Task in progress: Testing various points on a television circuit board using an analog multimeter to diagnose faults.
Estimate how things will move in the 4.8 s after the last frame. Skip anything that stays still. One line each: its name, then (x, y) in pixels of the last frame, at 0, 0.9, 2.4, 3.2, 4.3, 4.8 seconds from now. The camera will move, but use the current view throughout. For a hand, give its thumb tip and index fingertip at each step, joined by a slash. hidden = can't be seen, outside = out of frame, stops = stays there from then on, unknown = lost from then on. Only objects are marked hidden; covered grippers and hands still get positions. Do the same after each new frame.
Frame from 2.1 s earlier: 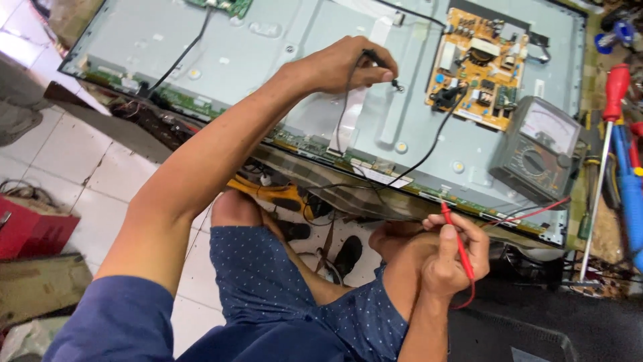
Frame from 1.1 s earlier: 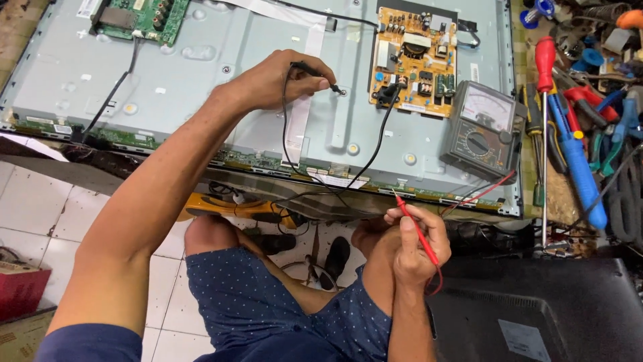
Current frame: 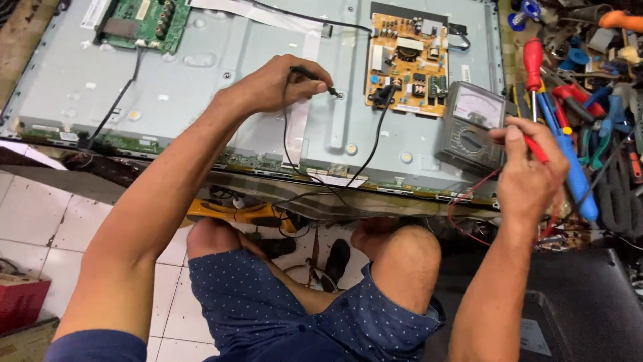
red multimeter probe: (532, 147) (498, 145) outside (406, 26) (404, 28) (407, 32)
right hand: (512, 128)/(507, 120) (470, 138)/(482, 132) outside (406, 18)/(402, 25) (405, 25)/(400, 27) (409, 29)/(407, 29)

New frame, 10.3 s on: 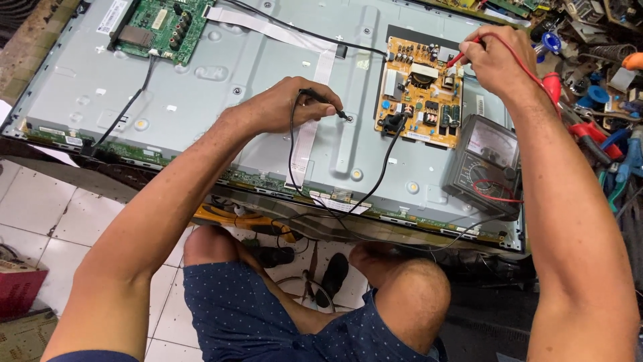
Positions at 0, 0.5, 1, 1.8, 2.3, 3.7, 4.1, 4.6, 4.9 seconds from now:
red multimeter probe: (461, 54) (462, 55) (461, 55) (477, 45) (521, 166) (483, 56) (475, 44) (467, 51) (462, 53)
right hand: (465, 43)/(460, 55) (467, 42)/(461, 52) (465, 43)/(460, 53) (483, 34)/(480, 43) (498, 165)/(508, 171) (496, 39)/(485, 51) (481, 24)/(476, 46) (473, 35)/(467, 63) (465, 37)/(461, 63)

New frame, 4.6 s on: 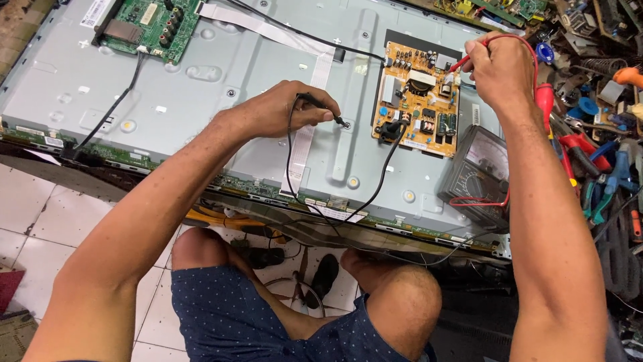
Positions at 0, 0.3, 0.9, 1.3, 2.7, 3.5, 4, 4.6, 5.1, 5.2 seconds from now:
right hand: (472, 43)/(465, 71) (464, 45)/(459, 71) stops

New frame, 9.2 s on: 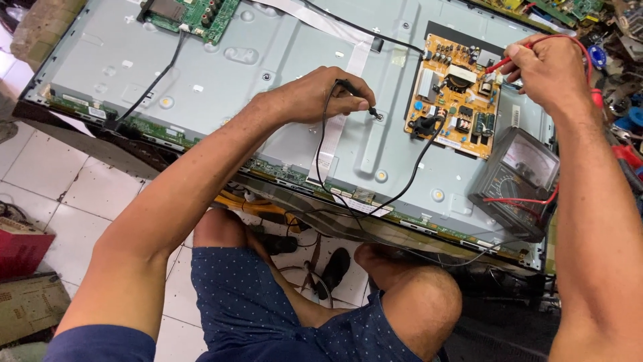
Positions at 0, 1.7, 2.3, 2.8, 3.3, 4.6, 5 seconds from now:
red multimeter probe: (502, 62) (549, 314) outside (481, 312) (428, 314) (462, 315) (462, 312)
black multimeter probe: (358, 98) (362, 94) (361, 78) (393, 228) (414, 324) (471, 339) (465, 333)
black power cord: (408, 186) (408, 186) (408, 186) (408, 186) (408, 186) (395, 196) (404, 189)
left hand: (367, 106)/(373, 108) (372, 104)/(380, 102) (373, 98)/(394, 81) (419, 272)/(449, 285) (398, 341)/(416, 335) (324, 222)/(326, 229) (282, 246)/(285, 251)
right hand: (510, 47)/(502, 68) (611, 351)/(587, 328) outside (524, 356)/(516, 317) (414, 322)/(422, 319) (460, 342)/(468, 332) (458, 340)/(470, 332)

